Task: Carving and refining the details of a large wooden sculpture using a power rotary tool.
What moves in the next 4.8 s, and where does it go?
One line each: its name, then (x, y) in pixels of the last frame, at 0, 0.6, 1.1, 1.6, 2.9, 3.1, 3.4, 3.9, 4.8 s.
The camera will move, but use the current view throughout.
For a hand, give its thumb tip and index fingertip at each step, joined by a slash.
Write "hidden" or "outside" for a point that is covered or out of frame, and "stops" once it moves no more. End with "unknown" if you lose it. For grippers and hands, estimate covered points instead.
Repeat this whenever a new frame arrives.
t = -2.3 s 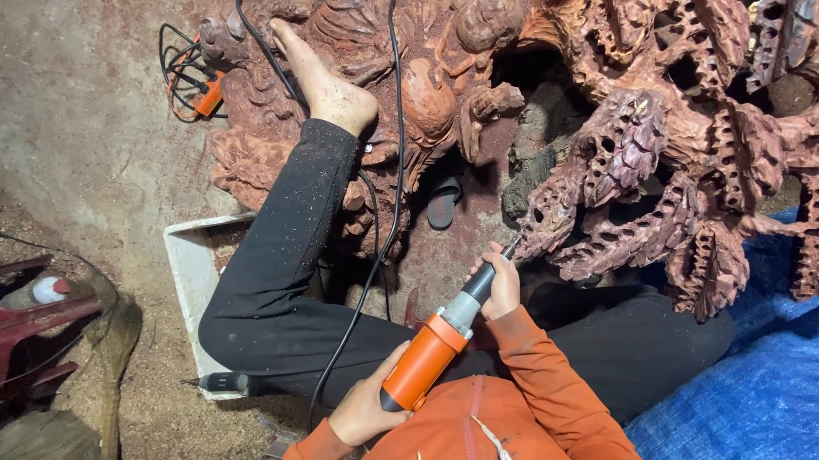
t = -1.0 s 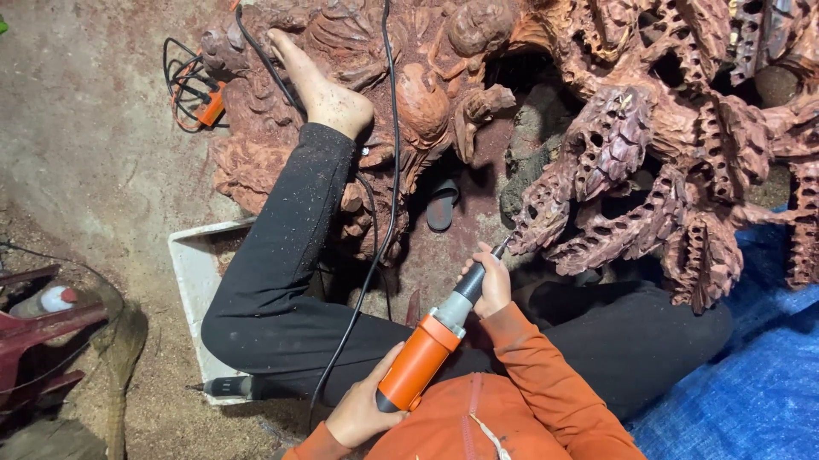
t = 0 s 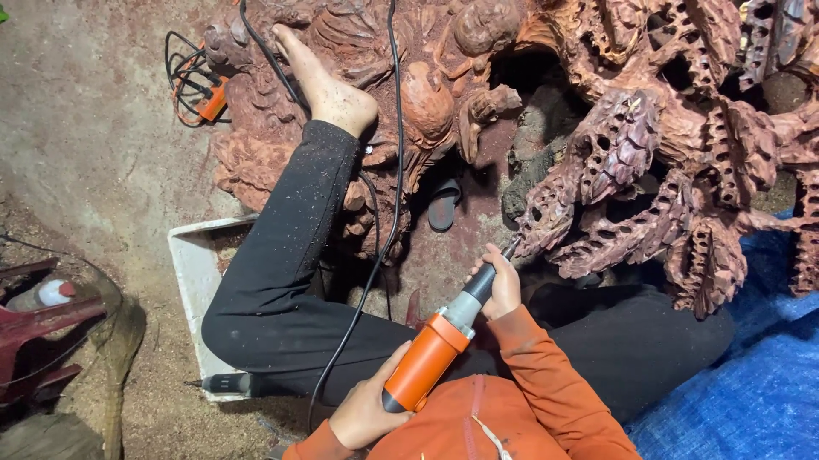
orange power rotary tool: (444, 335) (443, 329) (448, 333) (449, 332) (440, 333) (438, 336) (437, 336) (434, 337) (449, 318)
left hand: (413, 418)/(408, 343) (407, 417)/(406, 339) (410, 410)/(411, 339) (408, 411)/(410, 339) (384, 410)/(401, 334) (381, 412)/(397, 336) (379, 412)/(397, 335) (376, 413)/(394, 338) (399, 392)/(410, 320)
right hand: (488, 257)/(489, 242) (489, 251)/(489, 242) (494, 257)/(501, 241) (493, 257)/(506, 237) (497, 262)/(502, 245) (495, 264)/(499, 250) (495, 266)/(499, 251) (491, 265)/(493, 252) (509, 244)/(507, 249)

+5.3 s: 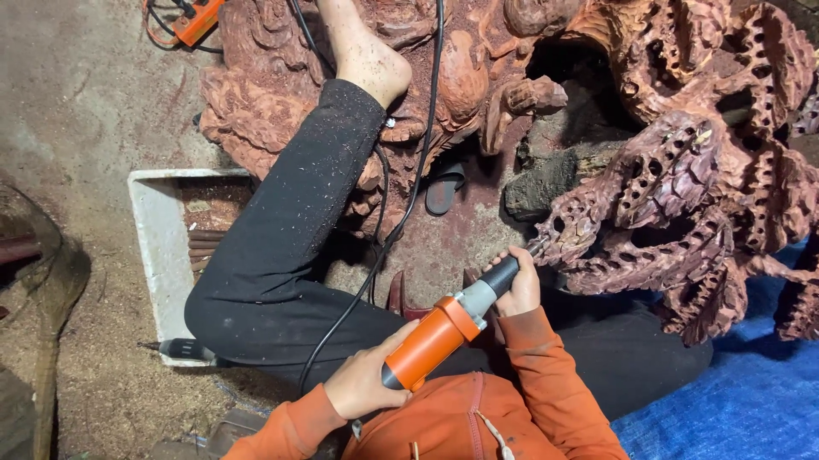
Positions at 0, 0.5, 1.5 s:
orange power rotary tool: (453, 321) (452, 322) (538, 385)
left hand: (405, 398)/(417, 322) (405, 399)/(416, 324) (405, 444)/(439, 392)
right hand: (515, 248)/(512, 253) (514, 249)/(513, 251) (671, 336)/(665, 339)

